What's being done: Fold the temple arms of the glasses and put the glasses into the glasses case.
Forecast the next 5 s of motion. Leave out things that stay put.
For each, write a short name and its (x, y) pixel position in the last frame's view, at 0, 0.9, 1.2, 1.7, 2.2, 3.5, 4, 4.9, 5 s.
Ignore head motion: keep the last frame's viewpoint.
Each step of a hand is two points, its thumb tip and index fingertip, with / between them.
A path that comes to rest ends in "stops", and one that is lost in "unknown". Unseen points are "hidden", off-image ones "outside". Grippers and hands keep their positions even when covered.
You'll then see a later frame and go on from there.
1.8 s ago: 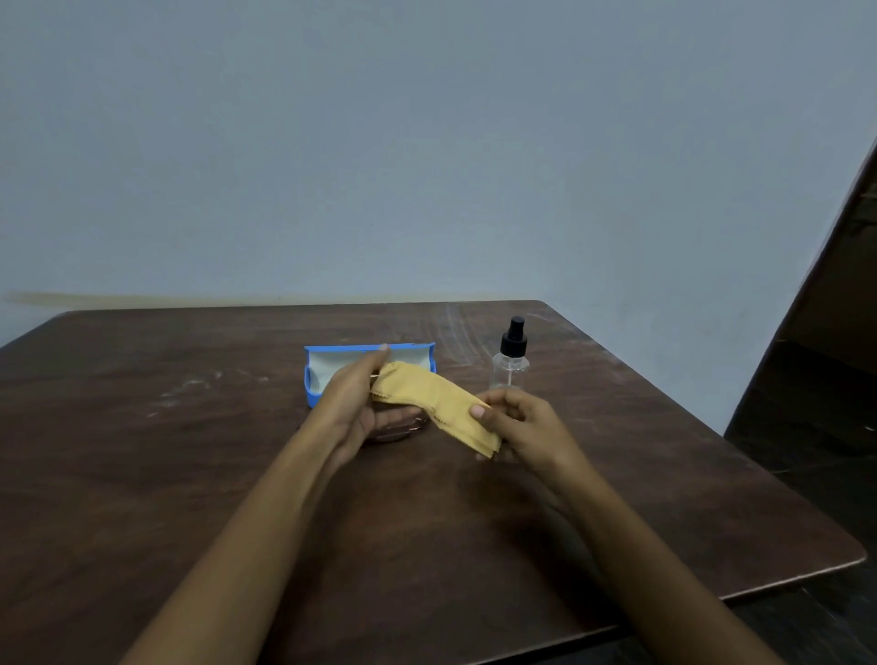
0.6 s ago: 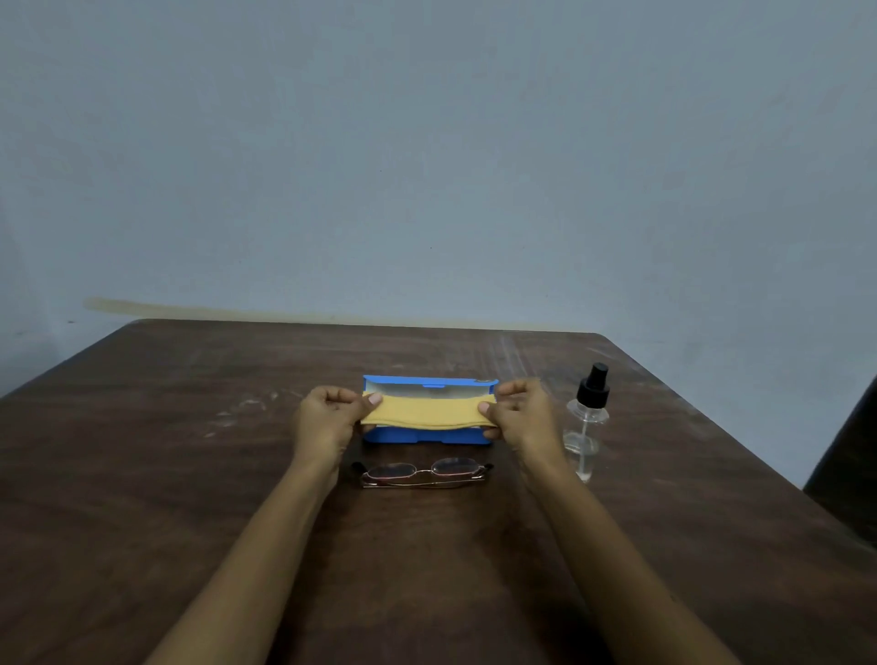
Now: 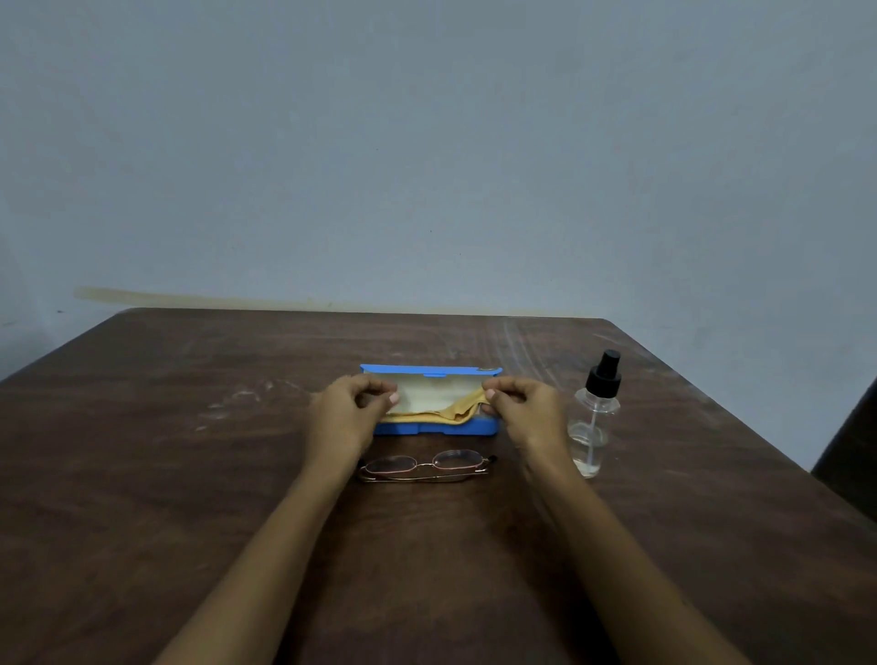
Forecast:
thin metal-framed glasses: (425, 466) (425, 466) (425, 466) (425, 466) (425, 466) (427, 463) (439, 434) (473, 411) (470, 407)
left hand: (397, 392)/(395, 383) (389, 395)/(398, 387) (380, 403)/(393, 396) (380, 402)/(387, 413) (388, 401)/(381, 415) (367, 475)/(365, 472) (378, 440)/(376, 450) (407, 415)/(402, 443) (387, 387)/(387, 435)
right hand: (490, 388)/(483, 379) (493, 390)/(484, 377) (483, 402)/(476, 392) (478, 395)/(477, 408) (481, 381)/(474, 389) (492, 469)/(490, 436) (496, 433)/(507, 408) (459, 418)/(452, 428) (465, 414)/(456, 421)

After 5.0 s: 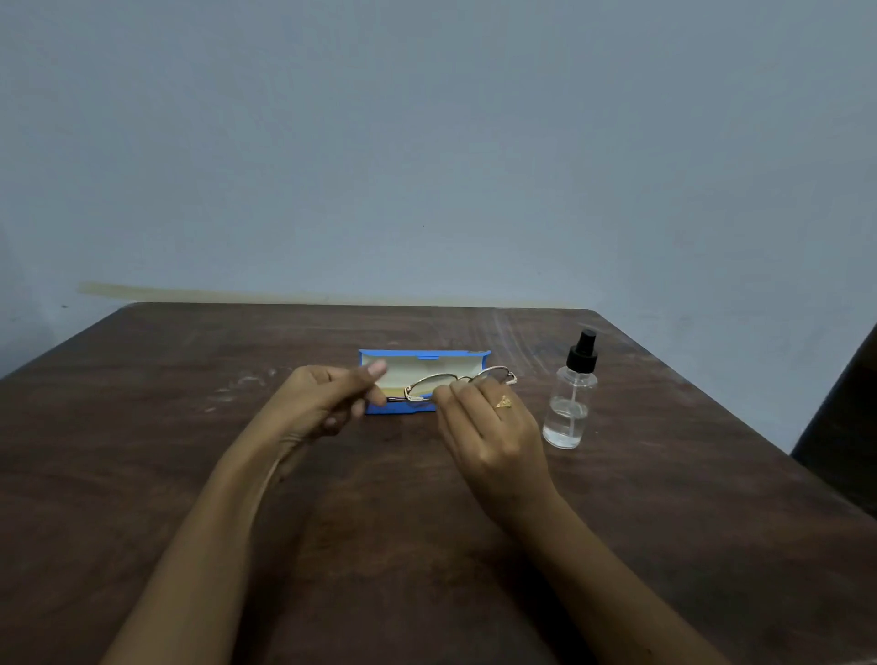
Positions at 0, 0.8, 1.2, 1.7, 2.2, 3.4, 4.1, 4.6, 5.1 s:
thin metal-framed glasses: (460, 384) (479, 389) (467, 389) (433, 392) (424, 381) (427, 376) (425, 384) (424, 385) (420, 375)
left hand: (385, 362)/(386, 404) (406, 427)/(423, 404) (404, 409)/(411, 400) (369, 393)/(379, 385) (362, 374)/(369, 363) (373, 373)/(374, 367) (372, 376)/(374, 372) (369, 373)/(374, 368) (364, 369)/(371, 364)
right hand: (455, 386)/(447, 392) (506, 376)/(503, 373) (495, 382)/(494, 376) (499, 395)/(494, 385) (483, 381)/(474, 376) (484, 376)/(466, 370) (488, 371)/(477, 386) (473, 380)/(468, 378) (474, 368)/(470, 366)

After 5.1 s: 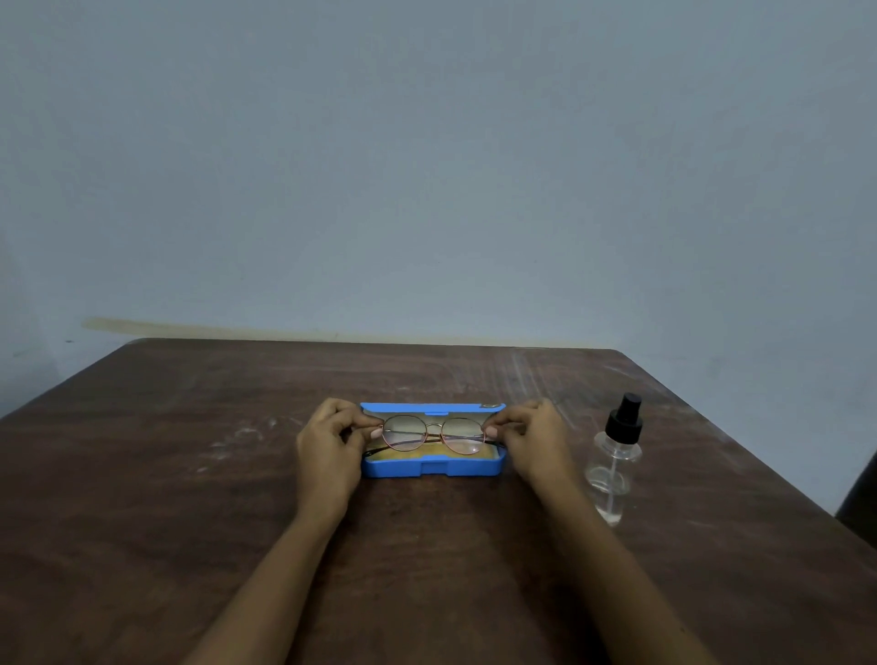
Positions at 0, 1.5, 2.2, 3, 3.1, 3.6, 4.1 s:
left hand: (371, 426)/(379, 420) (358, 414)/(358, 416) (378, 423)/(378, 407) (393, 437)/(383, 433) (394, 437)/(384, 434) (396, 436)/(390, 431) (396, 440)/(387, 426)
right hand: (493, 424)/(488, 421) (509, 416)/(509, 408) (489, 421)/(494, 424) (483, 443)/(474, 421) (484, 444)/(476, 422) (486, 438)/(475, 420) (491, 440)/(495, 409)

